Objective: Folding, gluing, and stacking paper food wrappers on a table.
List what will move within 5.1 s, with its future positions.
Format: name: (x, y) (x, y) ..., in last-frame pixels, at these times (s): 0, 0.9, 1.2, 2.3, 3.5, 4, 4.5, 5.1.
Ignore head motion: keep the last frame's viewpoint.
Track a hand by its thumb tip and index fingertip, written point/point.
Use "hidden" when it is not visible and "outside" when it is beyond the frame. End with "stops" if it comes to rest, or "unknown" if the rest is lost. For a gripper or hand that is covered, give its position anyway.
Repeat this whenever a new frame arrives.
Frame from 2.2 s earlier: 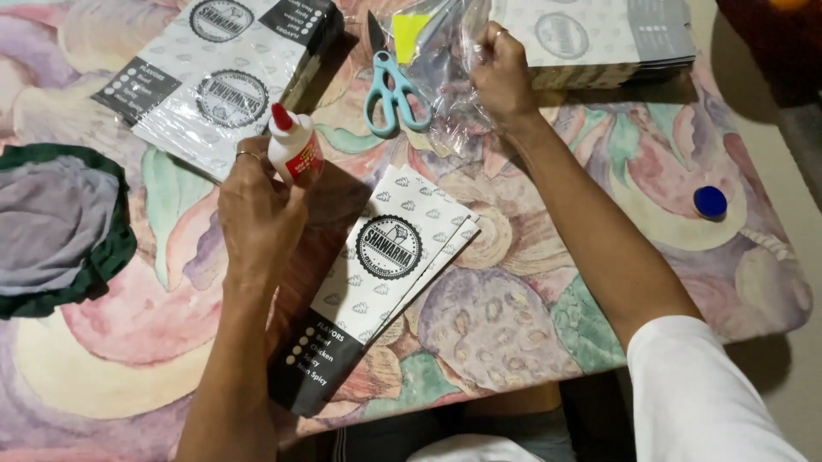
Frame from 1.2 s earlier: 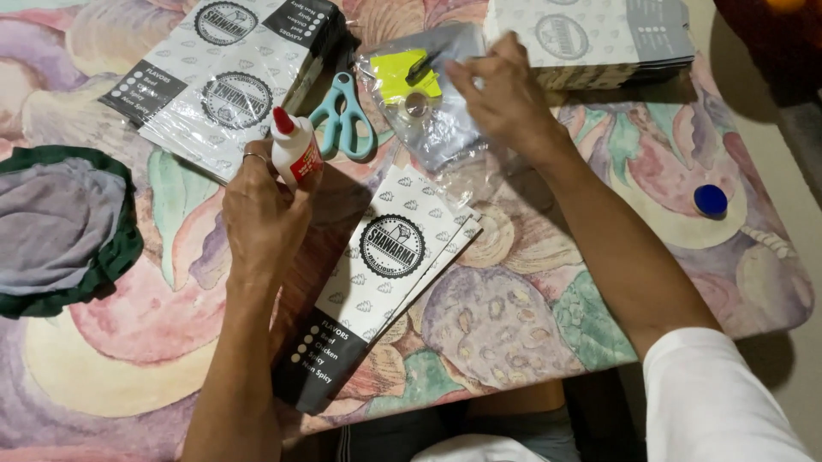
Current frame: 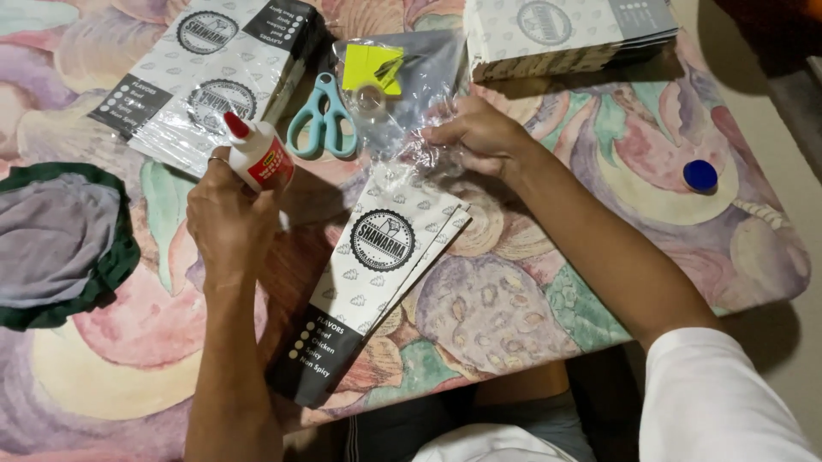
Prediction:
clear plastic bag with yellow notes and tape: (401, 96) (399, 77) (395, 88) stops
thin bunch of unfolded shawarma wrappers: hidden hidden hidden (562, 17) (556, 4) (559, 13) (641, 120) (529, 237)
left hand: (278, 182)/(246, 169) (379, 160)/(383, 114) (368, 175)/(354, 176) (421, 300)/(443, 236) unknown
right hand: (428, 136)/(431, 117) (376, 117)/(377, 123) (632, 156)/(640, 129) (558, 51)/(560, 28) (581, 24)/(558, 15) (590, 46)/(571, 32) (744, 71)/(751, 94) (525, 276)/(512, 259)

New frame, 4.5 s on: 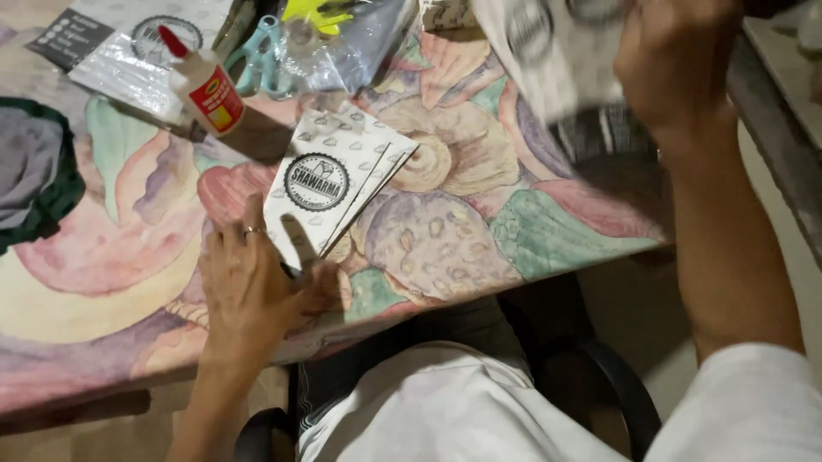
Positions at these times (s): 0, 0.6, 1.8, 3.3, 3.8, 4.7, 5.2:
thick stack of unfolded shawarma wrappers: (447, 13) (447, 13) (447, 13) (447, 13) (447, 13) outside outside
thin bunch of unfolded shawarma wrappers: (565, 58) (459, 166) (449, 218) (535, 78) outside hidden hidden
left hand: (324, 269)/(256, 195) (323, 273)/(252, 233) (399, 253)/(388, 178) (483, 145)/(427, 112) outside (417, 1)/outside outside
right hand: (650, 5)/(656, 25) (456, 204)/(445, 188) (508, 134)/(502, 135) (600, 79)/(633, 99) unknown

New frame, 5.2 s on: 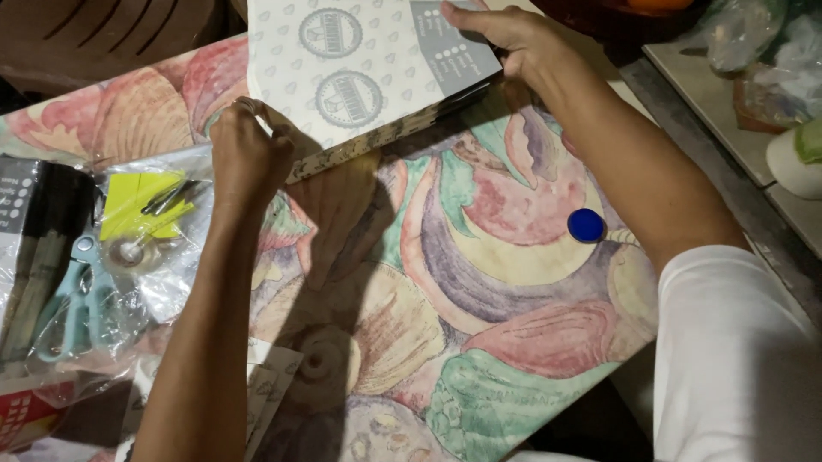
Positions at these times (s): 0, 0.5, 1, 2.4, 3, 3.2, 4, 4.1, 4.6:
thick stack of unfolded shawarma wrappers: (369, 74) (365, 83) (361, 73) outside outside outside outside outside outside
left hand: (273, 140)/(281, 146) (267, 131)/(277, 144) (265, 133)/(281, 136) outside/(415, 417) outside outside outside outside outside
right hand: (438, 10)/(468, 9) (441, 27)/(450, 18) (447, 17)/(450, 8) (640, 427)/(543, 393) (567, 330)/(482, 331) (482, 351)/(456, 352) (499, 356)/(534, 248) (521, 336)/(550, 251) (544, 333)/(526, 278)

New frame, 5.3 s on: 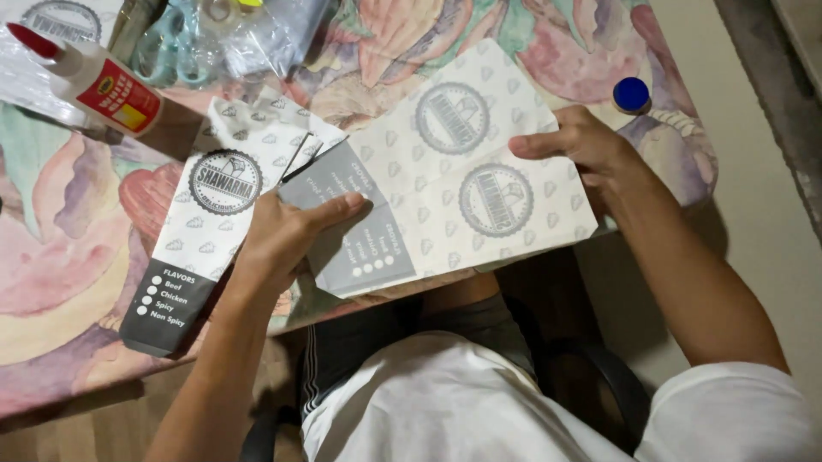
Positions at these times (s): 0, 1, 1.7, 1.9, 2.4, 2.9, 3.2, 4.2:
left hand: (380, 196)/(350, 201) (399, 278)/(387, 262) (389, 280)/(384, 268) (390, 277)/(388, 263) (388, 275)/(390, 257) (396, 286)/(395, 263) (382, 280)/(386, 272) (356, 281)/(342, 281)
right hand: (500, 143)/(503, 135) (553, 158)/(560, 133) (481, 253)/(478, 242) (480, 254)/(476, 242) (481, 247)/(476, 239) (445, 244)/(445, 254) (433, 253)/(439, 258) (415, 263)/(424, 256)

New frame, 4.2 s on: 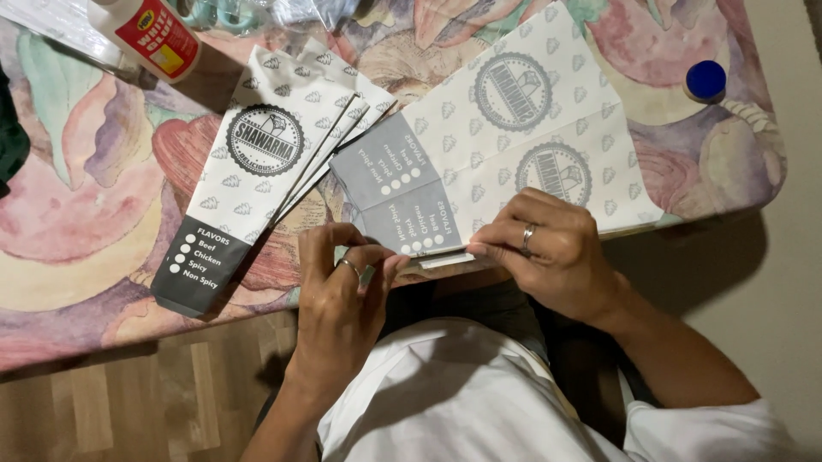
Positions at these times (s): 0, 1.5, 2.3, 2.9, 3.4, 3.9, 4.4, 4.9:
left hand: (403, 260)/(388, 259) (434, 288)/(467, 249) (402, 274)/(509, 236) (419, 271)/(527, 236) (432, 260)/(553, 230) (426, 257)/(552, 231) stops
right hand: (464, 246)/(476, 239) (505, 235)/(522, 232) (543, 230)/(561, 221) (539, 227)/(560, 216) (559, 221)/(579, 217) (573, 218)/(593, 212) (597, 209)/(614, 206) (677, 157)/(683, 149)

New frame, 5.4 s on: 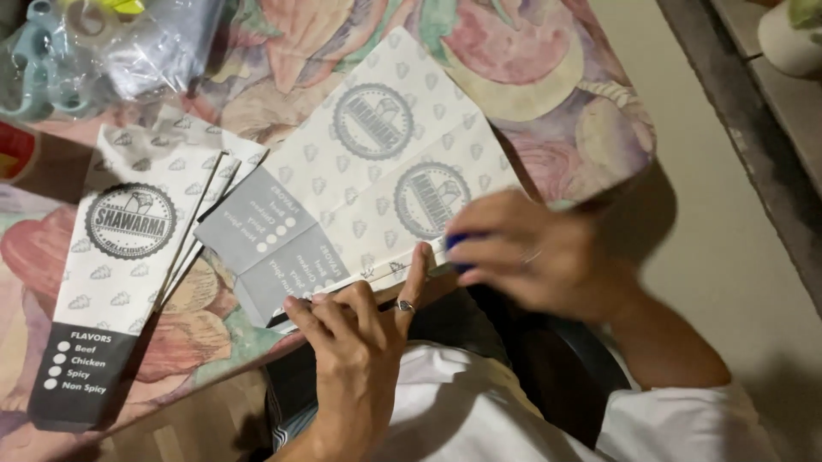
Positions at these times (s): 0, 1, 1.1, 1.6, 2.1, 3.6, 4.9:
thick stack of unfolded shawarma wrappers: (366, 189) (344, 193) (345, 191) (333, 193) (342, 204) (368, 185) (358, 195)
round blue cap: (462, 249) hidden hidden (485, 150) (485, 150) (551, 137) (456, 280)
left hand: (327, 308)/(425, 248) (334, 306)/(419, 248) (337, 301)/(413, 248) (339, 302)/(400, 247) (340, 310)/(403, 250) (364, 293)/(433, 234) (335, 305)/(359, 279)
right hand: (461, 265)/(459, 239) (596, 120)/(618, 134) (589, 131)/(608, 136) (457, 283)/(478, 248) (436, 276)/(447, 246) (559, 117)/(556, 105) (481, 241)/(478, 221)

